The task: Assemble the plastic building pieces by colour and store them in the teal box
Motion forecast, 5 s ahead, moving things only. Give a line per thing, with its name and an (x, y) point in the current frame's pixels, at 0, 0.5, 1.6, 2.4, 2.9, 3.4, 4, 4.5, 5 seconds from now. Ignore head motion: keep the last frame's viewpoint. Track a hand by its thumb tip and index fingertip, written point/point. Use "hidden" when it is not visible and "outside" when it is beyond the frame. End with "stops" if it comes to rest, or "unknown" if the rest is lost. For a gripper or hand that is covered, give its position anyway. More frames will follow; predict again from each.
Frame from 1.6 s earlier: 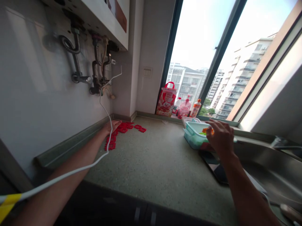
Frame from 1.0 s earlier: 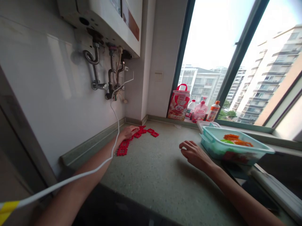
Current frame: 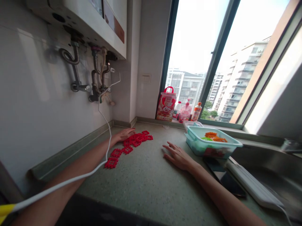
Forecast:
pile of red square building pieces: (132, 143) (133, 143) (153, 153) (157, 152) (153, 151) (153, 151) (154, 150) stops
stack of red square building pieces: hidden hidden hidden hidden hidden hidden (164, 163) (162, 163) (158, 160)
left hand: (135, 132)/(136, 130) (120, 168)/(126, 141) (153, 161)/(158, 145) (150, 155)/(148, 146) (145, 150)/(142, 144) (141, 160)/(138, 154) (139, 153)/(142, 147) (137, 151)/(139, 147) (147, 158)/(145, 152)
right hand: (164, 155)/(163, 146) (158, 152)/(158, 141) (157, 152)/(159, 144) (179, 159)/(176, 155) (167, 156)/(167, 151) (166, 161)/(167, 156) (161, 169)/(166, 162) (161, 169)/(164, 163) (155, 165)/(158, 156)

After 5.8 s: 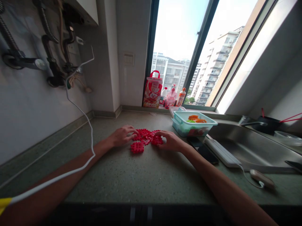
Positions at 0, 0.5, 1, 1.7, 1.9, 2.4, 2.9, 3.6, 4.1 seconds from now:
stack of red square building pieces: (137, 148) (137, 148) (139, 147) (137, 148) (138, 148) (138, 148) (140, 147) (139, 148) (164, 159)
small bunch of red square pieces: hidden hidden hidden hidden hidden hidden hidden (155, 134) (152, 139)
left hand: (137, 137)/(138, 136) (135, 140)/(136, 132) (140, 150)/(144, 141) (132, 140)/(128, 136) (135, 141)/(133, 135) (139, 156)/(140, 141) (137, 156)/(138, 147) (129, 158)/(126, 156) (126, 153)/(123, 152)
right hand: (159, 146)/(154, 138) (158, 146)/(153, 137) (157, 145)/(153, 137) (161, 152)/(153, 142) (159, 156)/(151, 146) (160, 150)/(152, 142) (143, 153)/(135, 141) (151, 151)/(151, 154) (151, 146)/(144, 137)

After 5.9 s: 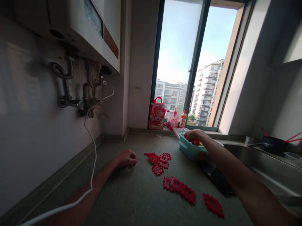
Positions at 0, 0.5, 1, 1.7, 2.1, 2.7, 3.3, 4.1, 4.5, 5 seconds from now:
pile of red square building pieces: (158, 162) (158, 162) (165, 165) (156, 160) (153, 159) (151, 159) (151, 159) (147, 161) (151, 161) (148, 161)
stack of red square building pieces: (179, 188) (179, 188) (179, 188) (164, 179) (157, 174) (160, 172) (195, 137) (193, 141) stops
small bunch of red square pieces: (188, 136) (193, 142) (193, 142) (193, 142) (193, 142) (193, 142) hidden hidden hidden hidden
left hand: (135, 163)/(134, 166) (138, 162)/(136, 164) (158, 180)/(163, 161) (151, 170)/(157, 162) (148, 163)/(151, 157) (141, 150)/(143, 145) (142, 151)/(143, 148) (134, 163)/(143, 155) (138, 166)/(144, 158) (137, 158)/(135, 151)

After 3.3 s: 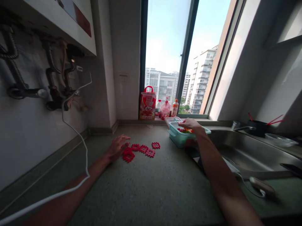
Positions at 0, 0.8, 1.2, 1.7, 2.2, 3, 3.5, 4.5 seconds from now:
pile of red square building pieces: (137, 151) (133, 153) (136, 152) (134, 152) (132, 154) (129, 152) (131, 158) (127, 156)
left hand: (129, 143)/(131, 140) (121, 156)/(130, 147) (125, 158)/(131, 150) (124, 150)/(123, 143) (130, 159)/(132, 150) (126, 156)/(128, 148) (130, 164)/(134, 155) (125, 161)/(126, 154)
right hand: (178, 125)/(184, 129) (155, 151)/(152, 148) (151, 151)/(151, 147) (150, 156)/(150, 151) (153, 147)/(152, 145) (152, 155)/(150, 149) (152, 156)/(150, 150) (137, 152)/(136, 147)

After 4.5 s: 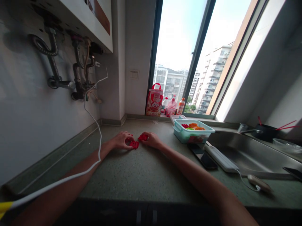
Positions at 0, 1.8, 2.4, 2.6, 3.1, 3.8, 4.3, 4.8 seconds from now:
pile of red square building pieces: (135, 144) (147, 150) (173, 120) (187, 110) (183, 123) stops
red triangular building pieces: hidden (127, 140) (128, 138) (130, 138) (131, 139) (144, 151) stops
left hand: (132, 149)/(134, 143) (168, 202)/(180, 194) (132, 142)/(132, 136) (130, 143)/(132, 136) (131, 142)/(132, 137) (142, 153)/(146, 148) (144, 152)/(144, 151) (145, 152)/(145, 151)
right hand: (143, 142)/(142, 138) (150, 156)/(145, 147) (173, 124)/(170, 117) (184, 114)/(186, 107) (182, 126)/(181, 122) (150, 152)/(147, 149) stops

